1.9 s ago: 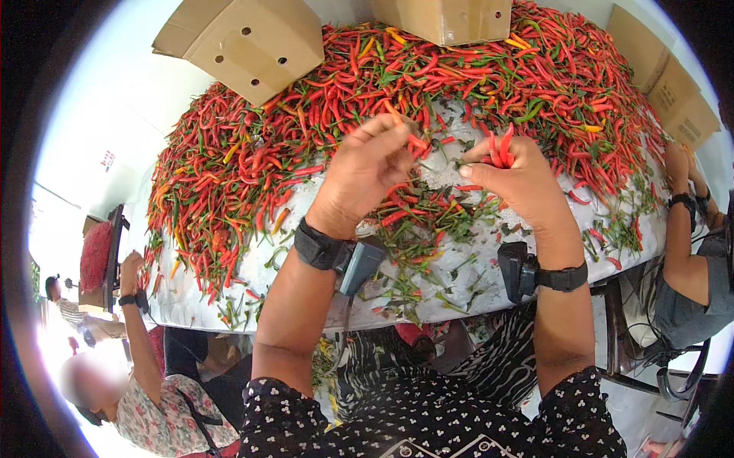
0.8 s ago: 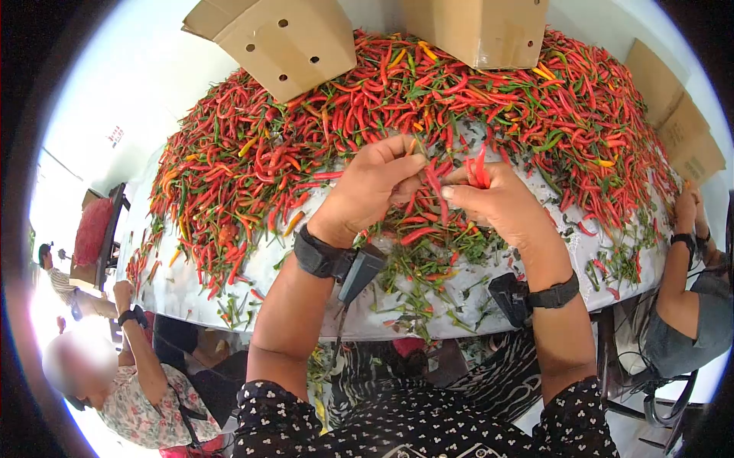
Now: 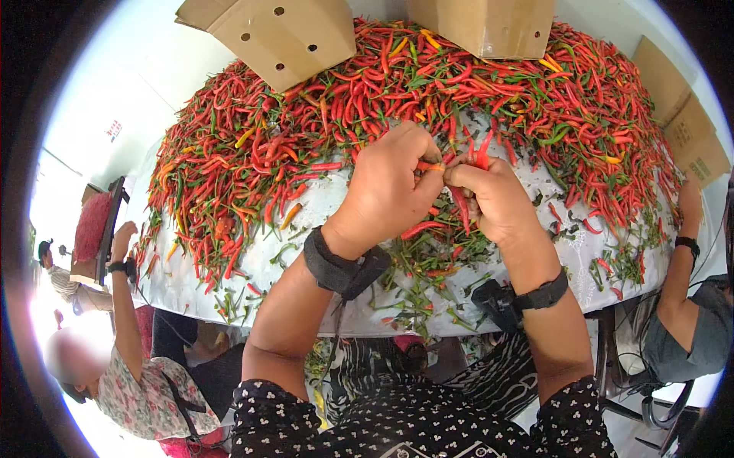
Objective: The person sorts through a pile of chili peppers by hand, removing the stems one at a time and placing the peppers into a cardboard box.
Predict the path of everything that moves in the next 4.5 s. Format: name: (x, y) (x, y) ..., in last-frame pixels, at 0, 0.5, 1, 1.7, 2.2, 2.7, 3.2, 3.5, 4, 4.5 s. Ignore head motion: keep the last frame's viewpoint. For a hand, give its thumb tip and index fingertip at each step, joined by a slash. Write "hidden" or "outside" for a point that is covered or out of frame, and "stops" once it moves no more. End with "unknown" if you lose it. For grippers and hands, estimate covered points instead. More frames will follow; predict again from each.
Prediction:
bunch of red chili peppers: (479, 158) (507, 172) (504, 159) (504, 170) (498, 188) (489, 174) (491, 170) (519, 159) (500, 181) (502, 177)
small orange chili pepper: (429, 167) (399, 180) hidden hidden hidden hidden (407, 171) (410, 172) (415, 174) (420, 175)
left hand: (432, 168)/(428, 161) (405, 185)/(387, 179) (425, 195)/(419, 190) (413, 175)/(407, 177) (423, 227)/(410, 214) (442, 189)/(442, 193) (439, 193)/(437, 196) (423, 199)/(421, 197) (417, 216)/(412, 206) (445, 196)/(441, 193)
right hand: (447, 170)/(446, 169) (507, 137)/(502, 145) (466, 167)/(476, 168) (458, 173)/(464, 171) (497, 157)/(489, 161) (456, 179)/(456, 175) (452, 181)/(454, 177) (482, 154)/(484, 153) (478, 164)/(480, 165) (463, 188)/(468, 181)

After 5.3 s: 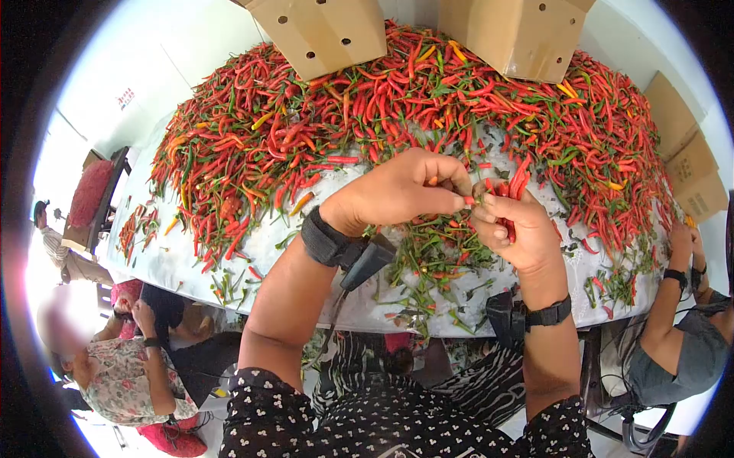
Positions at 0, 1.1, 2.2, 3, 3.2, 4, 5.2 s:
bunch of red chili peppers: (513, 190) (502, 189) (505, 198) (533, 182) (524, 183) (536, 178) (520, 197)
short red chili pepper: (469, 202) (457, 175) (463, 180) hidden hidden hidden hidden
long red chili pepper: hidden hidden hidden hidden (466, 149) (502, 172) hidden
left hand: (459, 205)/(468, 200) (456, 155)/(453, 166) (460, 154)/(457, 162) (397, 181)/(394, 167) (425, 177)/(423, 173) (478, 194)/(468, 195) (455, 197)/(452, 191)
right hand: (491, 195)/(487, 193) (464, 199)/(465, 197) (471, 202)/(467, 194) (501, 187)/(504, 189) (490, 187)/(491, 187) (503, 172)/(505, 169) (511, 169)/(501, 170)

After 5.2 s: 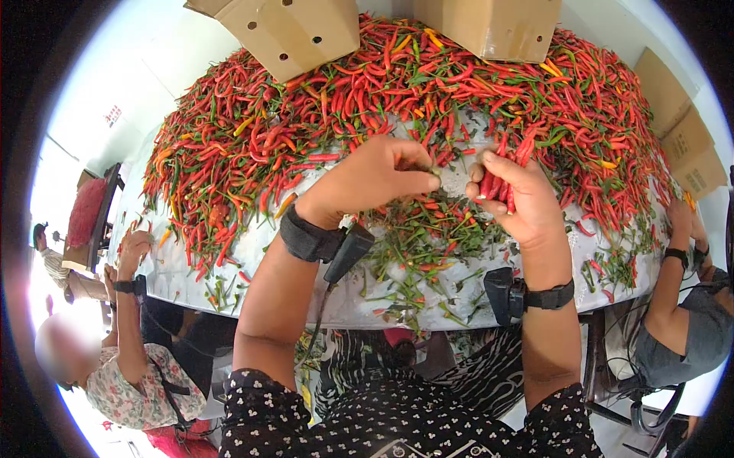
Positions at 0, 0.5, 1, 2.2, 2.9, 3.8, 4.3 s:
bunch of red chili peppers: (502, 181) (491, 181) (497, 171) (638, 319) (516, 165) (484, 175) (492, 170)
withered reddish-brown chili pepper: hidden (451, 185) (457, 202) hidden hidden hidden hidden
withered greenish-brown chili pepper: hidden hidden hidden hidden (403, 169) (447, 170) (433, 172)
left hand: (433, 186)/(431, 181) (429, 158)/(443, 161) (446, 172)/(449, 167) (418, 210)/(420, 196) (411, 160)/(420, 159) (436, 166)/(421, 168) (421, 145)/(418, 151)
right hand: (490, 153)/(481, 154) (468, 167)/(461, 174) (455, 179)/(455, 180) (620, 319)/(618, 322) (490, 154)/(483, 154) (444, 185)/(449, 175) (455, 179)/(454, 177)

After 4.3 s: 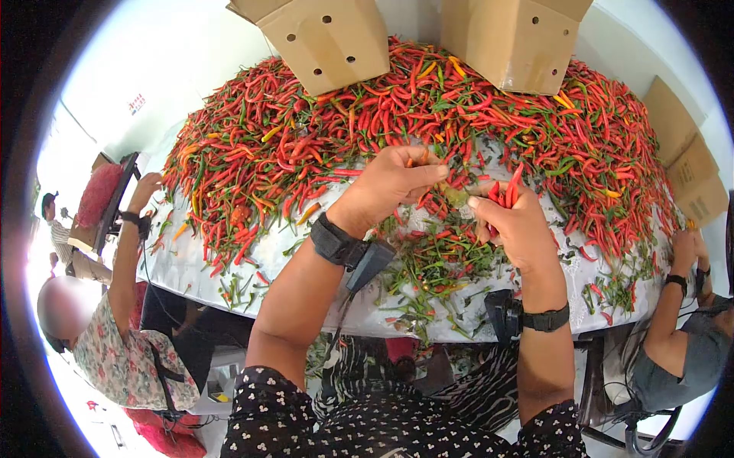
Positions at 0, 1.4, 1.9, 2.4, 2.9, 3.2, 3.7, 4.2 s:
bunch of red chili peppers: (505, 195) (633, 290) (510, 192) (492, 219) (507, 220) (503, 217) (520, 217) (530, 207)
small orange chili pepper: hidden hidden (439, 197) (429, 199) (403, 184) (426, 207) hidden hidden
plump red chili pepper: hidden (469, 182) (478, 182) (468, 214) (475, 218) (472, 236) (503, 207) hidden
left hand: (444, 168)/(440, 173) (451, 194)/(443, 188) (468, 213)/(462, 204) (452, 204)/(450, 202) (436, 180)/(438, 187) (461, 213)/(458, 215) (425, 175)/(419, 188) (436, 183)/(422, 174)
right hand: (472, 201)/(471, 199) (606, 284)/(598, 275) (472, 195)/(470, 187) (465, 224)/(471, 218) (476, 226)/(474, 217) (470, 226)/(464, 230) (513, 193)/(501, 192) (530, 177)/(521, 184)

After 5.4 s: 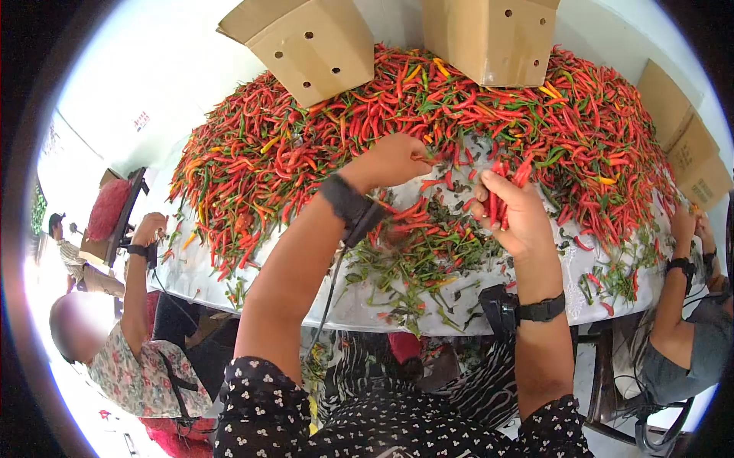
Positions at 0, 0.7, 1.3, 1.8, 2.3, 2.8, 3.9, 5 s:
bunch of red chili peppers: (502, 197) (487, 192) (483, 189) (570, 229) (635, 345) hidden hidden hidden
small orange chili pepper: hidden (411, 183) (421, 189) hidden hidden hidden hidden (424, 173)
left hand: (424, 170)/(420, 165) (447, 189)/(450, 185) (445, 198)/(446, 199) (428, 175)/(428, 178) (399, 152)/(397, 156) (367, 144)/(356, 153) (378, 149)/(373, 153) (436, 185)/(436, 190)
right hand: (488, 171)/(485, 175) (464, 183)/(463, 185) (458, 193)/(460, 194) (539, 224)/(550, 209) (626, 338)/(628, 339) unknown

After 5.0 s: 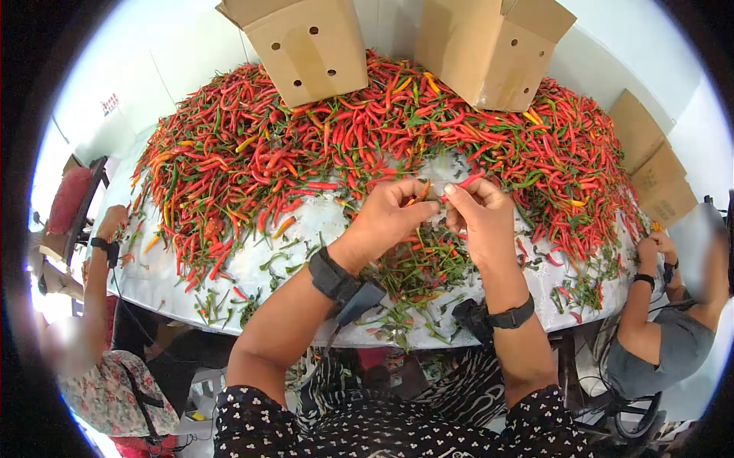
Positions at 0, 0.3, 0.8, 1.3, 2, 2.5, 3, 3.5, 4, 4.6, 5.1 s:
small orange chili pepper: (423, 191) (412, 207) (428, 206) hidden hidden hidden (432, 211) (410, 193) (389, 177) (357, 182) (392, 186)
slim red chili pepper: (462, 184) (467, 191) (486, 209) (512, 212) (488, 209) (500, 204) (492, 206) (477, 213) (464, 219) (455, 200) (446, 184)
long orange-red chili pepper: hidden hidden hidden hidden (445, 210) (464, 201) (470, 199) (469, 194) hidden hidden hidden
red chili pepper: hidden hidden hidden hidden hidden hidden hidden hidden hidden (378, 226) (412, 210)
left hand: (435, 204)/(433, 209) (441, 211)/(439, 212) (438, 223)/(442, 223) (414, 223)/(405, 212) (435, 202)/(433, 220) (443, 216)/(442, 221) (444, 226)/(443, 229) (445, 222)/(444, 224) (390, 173)/(402, 178) (355, 159)/(363, 161) (411, 201)/(408, 198)
right hand: (449, 187)/(452, 197) (457, 190)/(460, 206) (488, 203)/(481, 216) (516, 181)/(509, 195) (462, 214)/(452, 211) (475, 194)/(475, 196) (468, 202)/(458, 214) (473, 197)/(467, 214) (436, 223)/(437, 225) (396, 234)/(395, 227) (418, 187)/(421, 192)

